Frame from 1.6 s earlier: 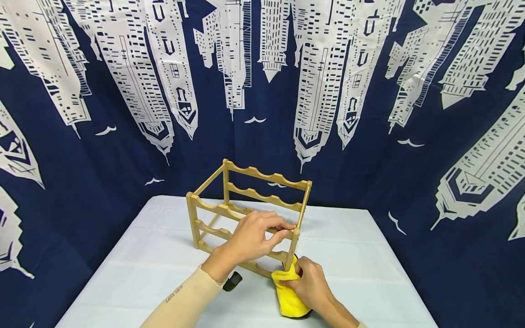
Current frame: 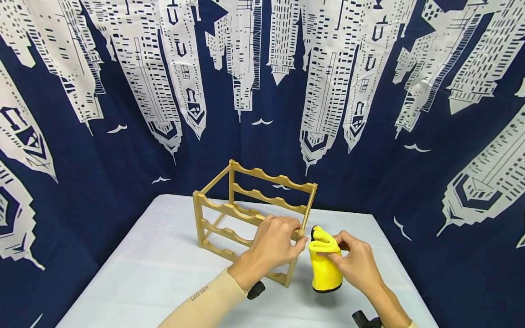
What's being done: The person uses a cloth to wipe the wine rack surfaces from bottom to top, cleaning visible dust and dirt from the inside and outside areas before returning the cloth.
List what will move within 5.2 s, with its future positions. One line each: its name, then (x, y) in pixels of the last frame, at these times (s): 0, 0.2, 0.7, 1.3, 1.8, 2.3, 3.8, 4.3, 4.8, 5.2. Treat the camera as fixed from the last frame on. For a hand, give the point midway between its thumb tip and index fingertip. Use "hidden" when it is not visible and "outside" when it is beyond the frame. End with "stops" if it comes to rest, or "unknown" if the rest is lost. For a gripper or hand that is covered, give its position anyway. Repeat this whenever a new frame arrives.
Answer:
wooden wine rack: (254, 220) (254, 221) (258, 224) (269, 225) (278, 226) (285, 226) stops
yellow cloth with black trim: (325, 261) (329, 259) (324, 259) (307, 264) (292, 267) (274, 266) (282, 280) (294, 278) (284, 278) (262, 279)
left hand: (308, 236) (307, 237) (293, 247) (277, 250) (267, 244) (260, 238) stops
right hand: (331, 250) (334, 251) (332, 253) (315, 257) (295, 258) (280, 251) (279, 287) (298, 284) (280, 283) (257, 280)

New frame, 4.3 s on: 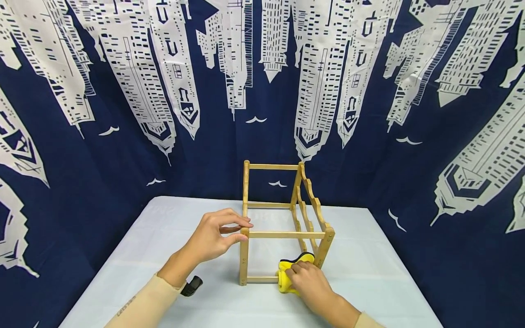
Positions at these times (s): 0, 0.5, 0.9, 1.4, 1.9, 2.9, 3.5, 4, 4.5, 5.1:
yellow cloth with black trim: (293, 273) (282, 275) (261, 276) (261, 276) (269, 266) (290, 231) (280, 240) (275, 239) (268, 239) (306, 230)
right hand: (296, 280) (279, 279) (255, 277) (258, 272) (273, 255) (297, 218) (278, 236) (271, 239) (262, 240) (299, 239)

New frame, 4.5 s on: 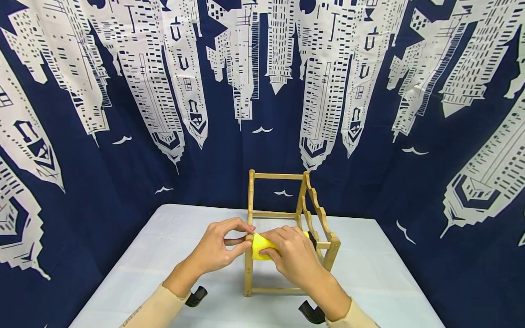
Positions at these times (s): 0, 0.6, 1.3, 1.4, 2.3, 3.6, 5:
yellow cloth with black trim: (272, 246) (310, 238) (319, 233) (319, 233) (362, 253) (328, 270) (314, 298)
left hand: (258, 240) (257, 240) (259, 240) (258, 240) (317, 244) (322, 242) (321, 244)
right hand: (267, 246) (304, 246) (318, 244) (321, 240) (371, 237) (332, 248) (313, 291)

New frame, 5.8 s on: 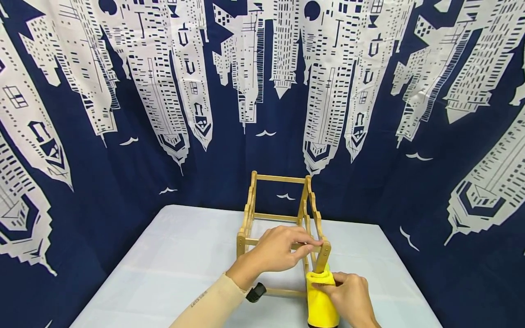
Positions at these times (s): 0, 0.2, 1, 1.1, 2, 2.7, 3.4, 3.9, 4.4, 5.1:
wooden wine rack: (281, 234) (282, 234) (281, 233) (282, 234) (279, 235) (269, 235) (277, 235) (284, 234) (293, 233) (298, 235)
yellow cloth with black trim: (322, 298) (324, 288) (335, 260) (339, 257) (354, 250) (350, 257) (345, 264) (333, 271) (309, 278) (269, 277)
left hand: (324, 246) (324, 246) (324, 243) (325, 244) (331, 249) (306, 255) (282, 253) (268, 246) (261, 237) (258, 233)
right hand: (323, 280) (327, 272) (342, 250) (346, 246) (363, 241) (359, 249) (352, 255) (337, 261) (315, 273) (272, 278)

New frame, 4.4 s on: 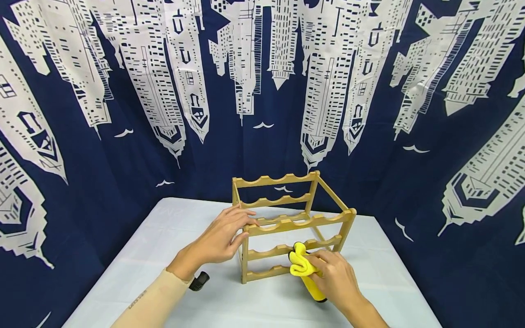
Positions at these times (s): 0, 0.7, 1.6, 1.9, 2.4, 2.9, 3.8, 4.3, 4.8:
yellow cloth with black trim: (306, 270) (266, 269) (264, 273) (278, 272) (305, 272) (322, 265) (282, 271) (259, 271) (259, 278)
right hand: (312, 265) (269, 270) (264, 275) (280, 272) (307, 271) (323, 274) (278, 275) (255, 276) (257, 270)

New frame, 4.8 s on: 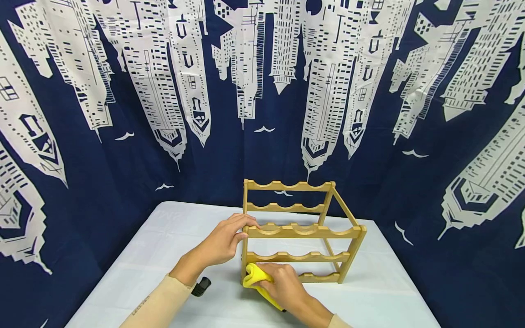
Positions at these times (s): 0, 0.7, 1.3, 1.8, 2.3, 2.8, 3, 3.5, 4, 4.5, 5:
yellow cloth with black trim: (261, 282) (289, 254) (282, 258) (260, 258) (276, 260) (299, 258) (312, 256) (329, 255) (299, 263) (263, 262) (261, 261)
right hand: (259, 275) (286, 251) (276, 255) (257, 255) (273, 260) (299, 260) (313, 258) (330, 258) (294, 258) (259, 258) (258, 254)

